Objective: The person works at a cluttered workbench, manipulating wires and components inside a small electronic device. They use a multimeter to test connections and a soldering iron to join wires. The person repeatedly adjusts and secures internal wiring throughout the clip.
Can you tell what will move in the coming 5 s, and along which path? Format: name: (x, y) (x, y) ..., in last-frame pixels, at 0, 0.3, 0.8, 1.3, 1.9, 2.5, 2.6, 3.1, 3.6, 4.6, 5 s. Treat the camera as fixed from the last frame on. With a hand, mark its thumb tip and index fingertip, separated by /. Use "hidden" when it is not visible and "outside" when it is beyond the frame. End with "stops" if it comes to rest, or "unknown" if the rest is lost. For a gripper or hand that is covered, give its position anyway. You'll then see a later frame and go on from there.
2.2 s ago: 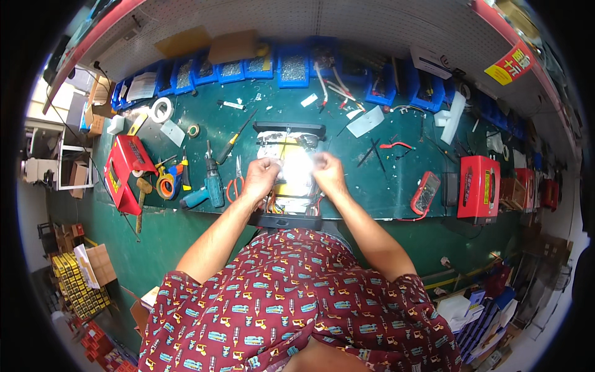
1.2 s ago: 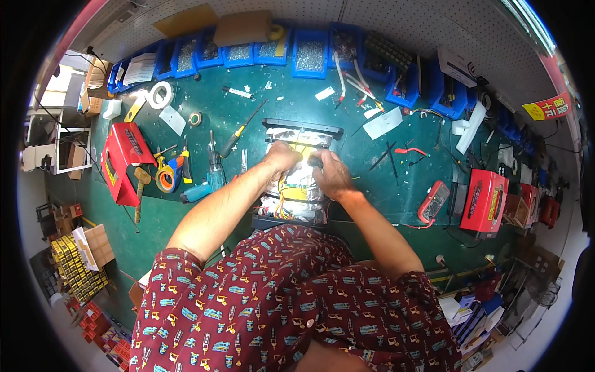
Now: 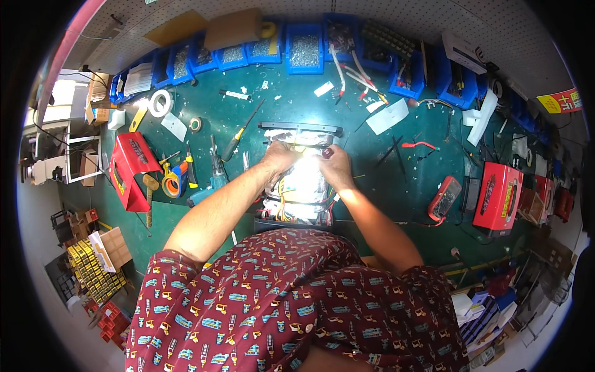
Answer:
left hand: (301, 155)/(298, 161) (302, 155)/(296, 159) (300, 150)/(298, 160) (302, 152)/(300, 159) (300, 155)/(295, 159) (300, 156)/(295, 157) (299, 154)/(295, 157) (293, 161)/(290, 164) (302, 149)/(304, 145) (304, 151)/(306, 147) (302, 151)/(301, 155)
right hand: (313, 157)/(322, 155) (309, 156)/(321, 150) (308, 152)/(317, 149) (311, 151)/(319, 150) (315, 153)/(318, 140) (313, 149)/(319, 136) (311, 149)/(319, 135) (313, 136)/(317, 136) (312, 141)/(315, 137) (312, 147)/(308, 142) (306, 153)/(303, 147)

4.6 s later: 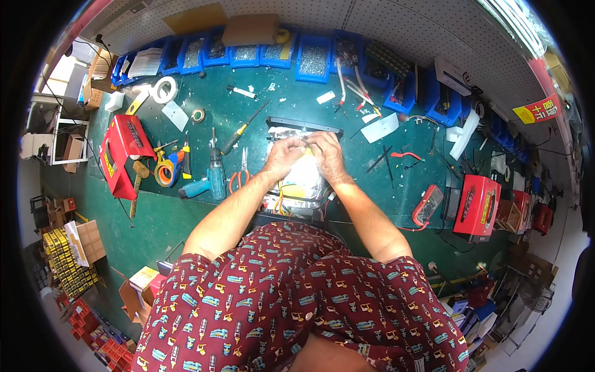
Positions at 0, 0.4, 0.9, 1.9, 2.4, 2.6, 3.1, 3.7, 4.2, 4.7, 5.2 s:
orange-handled scissors: (243, 173) (243, 173) (243, 173) (243, 173) (243, 173) (243, 173) (243, 173) (250, 178) (243, 168) (284, 147) (289, 143)
left hand: (304, 151)/(305, 148) (302, 150)/(301, 154) (299, 153)/(295, 157) (298, 149)/(301, 151) (303, 138)/(303, 144) (290, 160)/(291, 163) (319, 128)/(320, 132) (246, 188)/(240, 181) (247, 179)/(238, 177) (280, 156)/(271, 141) (274, 151)/(273, 143)
right hand: (312, 147)/(310, 141) (307, 151)/(306, 145) (307, 150)/(307, 144) (306, 150)/(309, 141) (306, 152)/(308, 145) (306, 154)/(305, 143) (312, 151)/(310, 143) (313, 152)/(318, 142) (318, 133)/(321, 136) stops

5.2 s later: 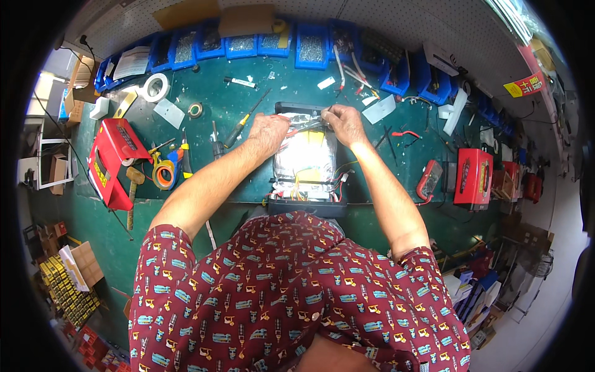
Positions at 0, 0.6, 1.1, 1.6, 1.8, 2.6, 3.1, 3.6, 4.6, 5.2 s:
orange-handled scissors: (297, 128) (255, 161) stops
red and black cable with white connector: (341, 184) (341, 184) (341, 184) (341, 184) (341, 184) (330, 180) (339, 182) (348, 176) (328, 164) (326, 165)
left hand: (282, 138)/(280, 130) (260, 171)/(250, 169) (281, 163)/(279, 159) (288, 159)/(285, 160) (290, 160)/(287, 161) (330, 181)/(327, 173) (324, 185)/(324, 185) (311, 204)/(315, 202) (315, 162)/(307, 159) (319, 160)/(314, 156)
right hand: (325, 113)/(328, 120) (368, 165)/(365, 160) (339, 169)/(340, 162) (303, 172)/(302, 164) (303, 173)/(301, 165) (337, 168)/(342, 168) (348, 174)/(350, 170) (358, 168)/(357, 159) (324, 151)/(321, 144) (321, 152)/(321, 148)

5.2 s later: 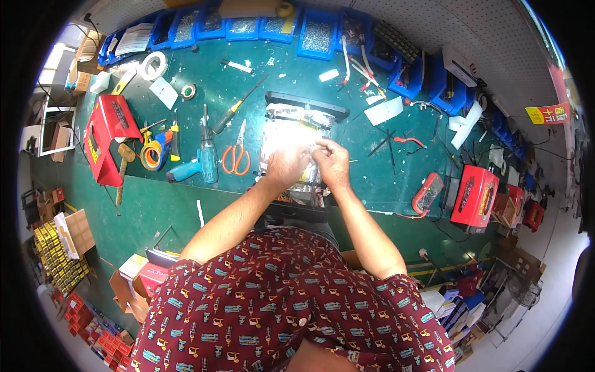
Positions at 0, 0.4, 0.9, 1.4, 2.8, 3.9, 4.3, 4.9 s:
left hand: (308, 157)/(305, 152) (300, 171)/(303, 161) (271, 176)/(275, 164) (268, 179)/(269, 169) (293, 149)/(298, 135) (291, 133)/(298, 114) (292, 137)/(298, 116) (293, 138)/(297, 115)
right hand: (312, 150)/(314, 144) (313, 148)/(315, 146) (313, 148)/(316, 143) (321, 148)/(324, 141) (317, 151)/(317, 146) (316, 137)/(320, 122) (314, 138)/(320, 124) (315, 150)/(317, 137)

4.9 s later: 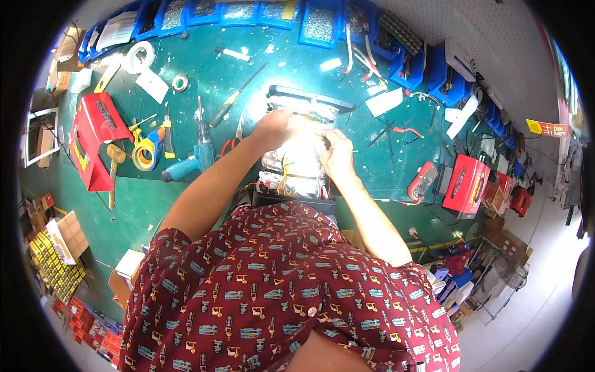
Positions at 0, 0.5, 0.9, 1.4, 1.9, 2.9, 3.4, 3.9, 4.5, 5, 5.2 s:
thin yellow wire: hidden hidden hidden hidden hidden hidden (324, 157) (339, 156) stops
red wire with yellow sleeve: hidden hidden hidden hidden hidden hidden hidden (262, 181) (250, 178) (251, 178) (231, 170)
left hand: (295, 130)/(299, 106) (299, 130)/(303, 104) (300, 128)/(304, 106) (301, 130)/(305, 105) (297, 130)/(302, 106) (303, 139)/(288, 121) (261, 150)/(260, 145) (258, 176)/(258, 175) (241, 179)/(245, 177) (243, 183)/(243, 178) (213, 175)/(211, 172)
right hand: (319, 143)/(321, 131) (319, 142)/(323, 138) (320, 144)/(318, 137) (320, 137)/(321, 139) (325, 133)/(326, 138) (307, 136)/(317, 129) (332, 137)/(338, 134) (368, 146)/(369, 143) (370, 149)/(369, 147) (369, 147)/(370, 143) (370, 143)/(380, 135)

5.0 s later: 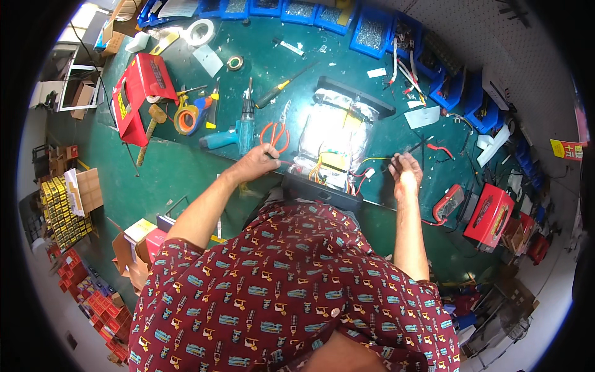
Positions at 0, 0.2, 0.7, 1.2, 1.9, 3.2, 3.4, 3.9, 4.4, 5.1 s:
red wire with yellow sleeve: (284, 163) (267, 149) (346, 144) (356, 124) (344, 135) (355, 121) (352, 125) (351, 114) stops
left hand: (275, 166)/(276, 162) (249, 150)/(248, 147) (346, 157)/(355, 154) (356, 130)/(355, 123) (352, 129)/(351, 132) (354, 120)/(355, 123) (351, 121)/(349, 121) (350, 109)/(346, 111) stops
right hand: (402, 156)/(403, 153) (403, 151)/(414, 146) (357, 123)/(349, 116) (362, 124)/(360, 119) (412, 124)/(413, 124) (361, 114)/(361, 109) (357, 118)/(355, 115) (367, 113)/(377, 102) (369, 111)/(377, 97) (368, 111)/(376, 96)

